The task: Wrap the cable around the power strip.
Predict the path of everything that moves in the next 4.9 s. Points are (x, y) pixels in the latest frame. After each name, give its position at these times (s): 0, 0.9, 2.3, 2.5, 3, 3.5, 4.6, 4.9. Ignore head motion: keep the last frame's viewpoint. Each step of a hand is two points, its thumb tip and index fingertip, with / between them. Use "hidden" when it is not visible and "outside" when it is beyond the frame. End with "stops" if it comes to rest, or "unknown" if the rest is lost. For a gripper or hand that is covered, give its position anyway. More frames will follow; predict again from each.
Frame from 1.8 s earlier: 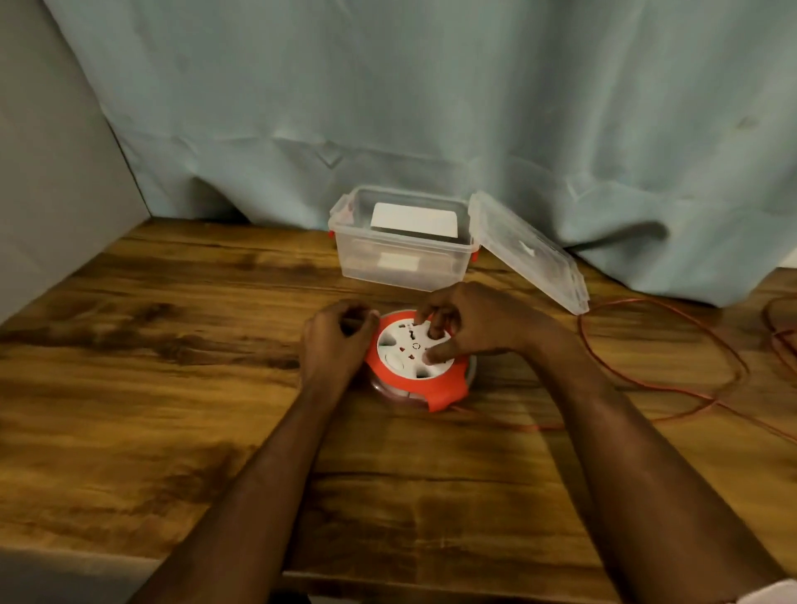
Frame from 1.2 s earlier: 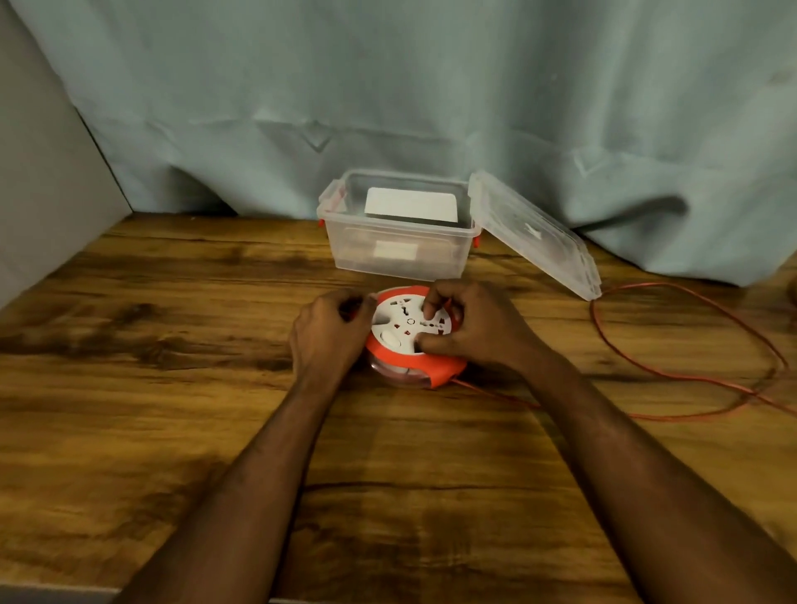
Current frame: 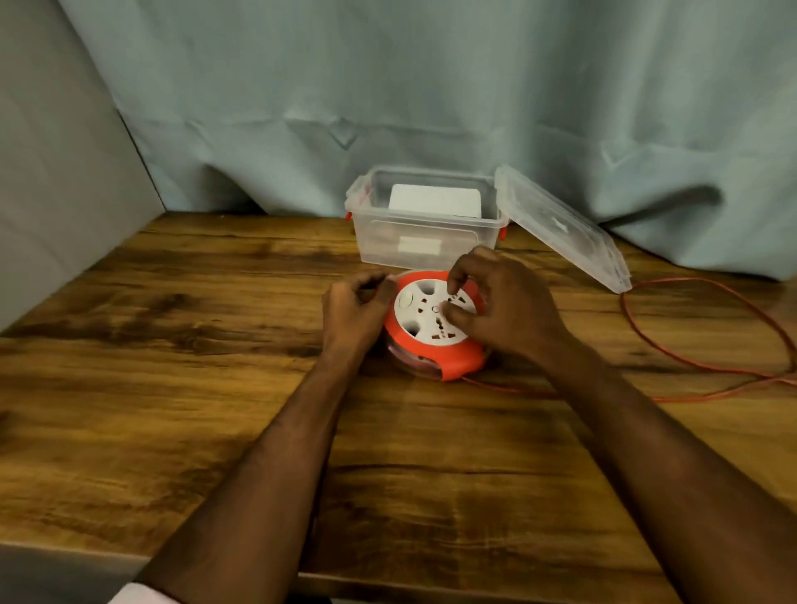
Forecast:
orange and white extension cord reel: (435, 320) (442, 321) (441, 327) (434, 322) (446, 332) (451, 337) (447, 337) (457, 347)
left hand: (392, 276)/(392, 270) (396, 270)/(413, 263) (401, 276)/(408, 265) (396, 276)/(398, 266) (409, 280)/(415, 271) (414, 283)/(422, 274) (411, 283)/(417, 275) (423, 288)/(432, 278)
right hand: (437, 310)/(451, 294) (449, 337)/(454, 285) (447, 340)/(448, 286) (426, 333)/(459, 307) (467, 318)/(438, 289) (473, 337)/(444, 295) (460, 328)/(487, 329) (480, 342)/(447, 301)

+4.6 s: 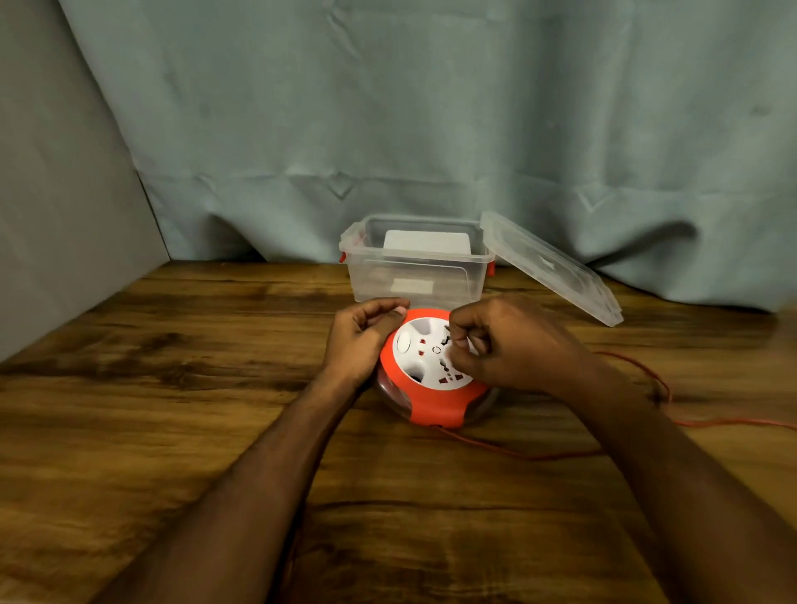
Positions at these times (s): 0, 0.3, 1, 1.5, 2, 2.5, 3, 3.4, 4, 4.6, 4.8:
right hand: (449, 353)/(476, 352) (470, 368)/(435, 327) (420, 373)/(470, 349) (462, 364)/(425, 320) (443, 378)/(441, 322) (406, 360)/(464, 354) (466, 367)/(429, 322) (456, 385)/(439, 329) (444, 385)/(450, 332) (428, 378)/(458, 337) (421, 371)/(464, 338)

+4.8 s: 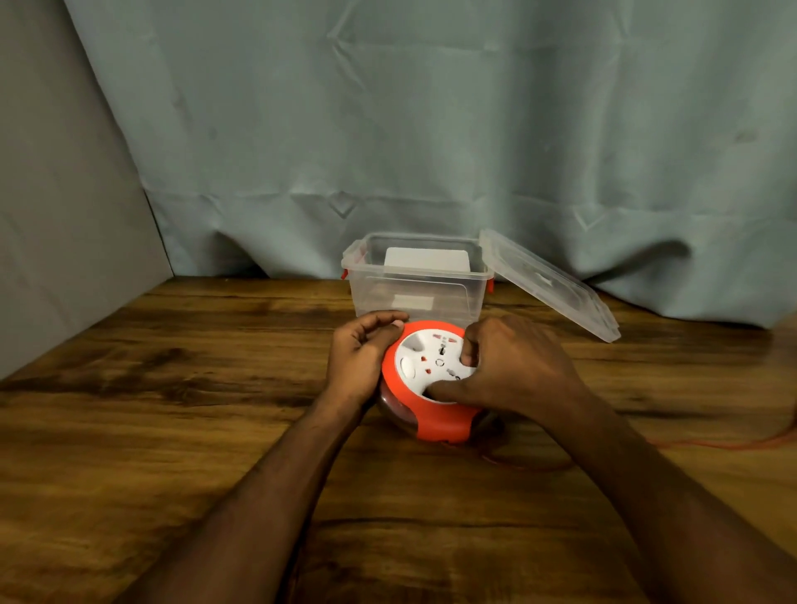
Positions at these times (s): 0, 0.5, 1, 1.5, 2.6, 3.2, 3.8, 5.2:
orange and white extension cord reel: (438, 375) (432, 357) (441, 380) (440, 375) (444, 386) (449, 392) stops
left hand: (397, 328)/(405, 318) (390, 318)/(395, 308) (403, 326)/(409, 317) (400, 325)/(404, 315) (406, 337)/(413, 332) (413, 339)/(423, 334) (407, 337)/(416, 333) (411, 341)/(423, 336)
right hand: (423, 387)/(465, 355) (446, 337)/(460, 338) (458, 391)/(442, 335) (441, 393)/(457, 348) (463, 382)/(445, 345) (460, 408)/(453, 360) (426, 394)/(473, 372) (444, 405)/(478, 376)

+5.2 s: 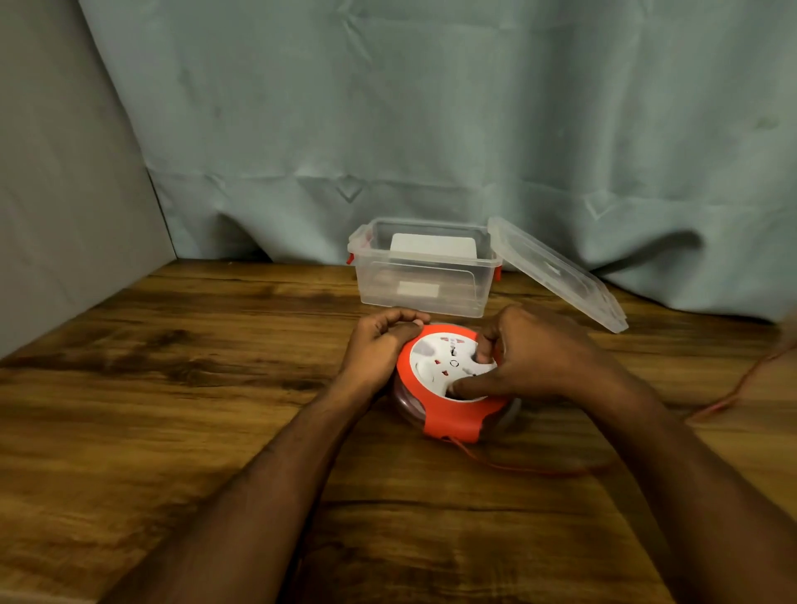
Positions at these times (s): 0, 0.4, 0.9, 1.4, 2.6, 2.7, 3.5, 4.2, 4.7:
right hand: (449, 391)/(484, 363) (455, 355)/(478, 356) (484, 383)/(456, 342) (468, 385)/(462, 340) (477, 364)/(461, 326) (479, 370)/(452, 324) (465, 392)/(466, 348) (437, 360)/(492, 375) (481, 385)/(452, 342)

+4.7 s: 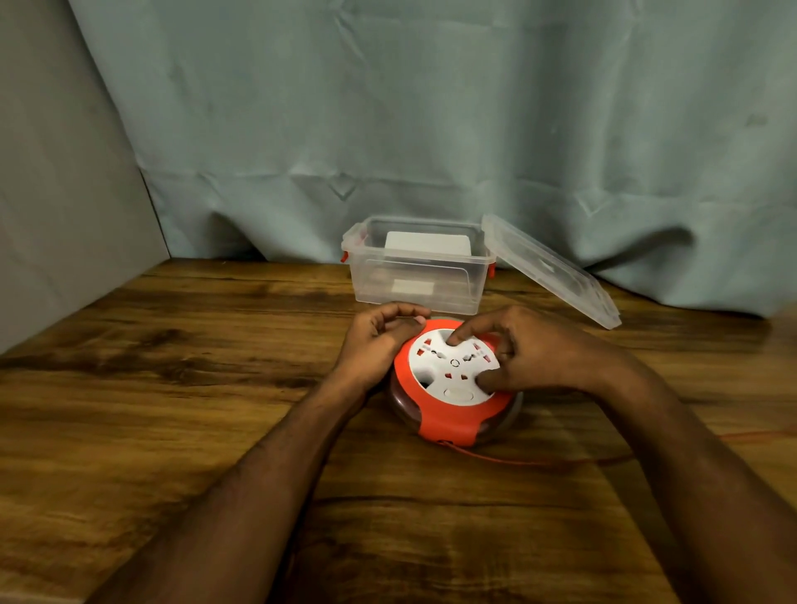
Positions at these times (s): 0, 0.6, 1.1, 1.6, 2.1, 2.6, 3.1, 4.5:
right hand: (475, 381)/(446, 339) (442, 388)/(479, 362) (431, 362)/(477, 362) (468, 372)/(441, 326) (449, 387)/(469, 350) (421, 376)/(478, 365) (482, 369)/(438, 337) (421, 359)/(482, 367)

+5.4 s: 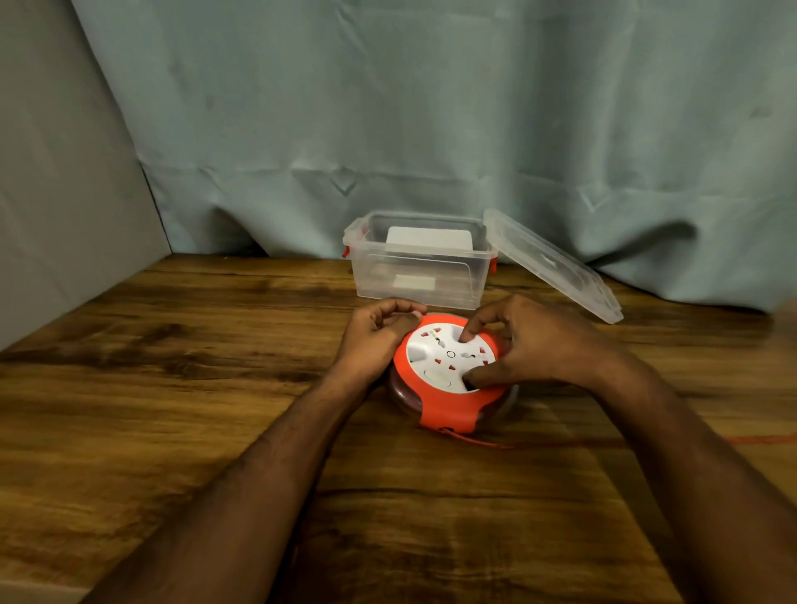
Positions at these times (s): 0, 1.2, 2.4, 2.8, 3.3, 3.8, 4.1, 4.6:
right hand: (462, 381)/(461, 334) (474, 376)/(450, 331) (480, 373)/(447, 328) (457, 381)/(463, 337) (427, 363)/(493, 358) (476, 367)/(444, 330) (471, 377)/(451, 329) (423, 357)/(485, 356)

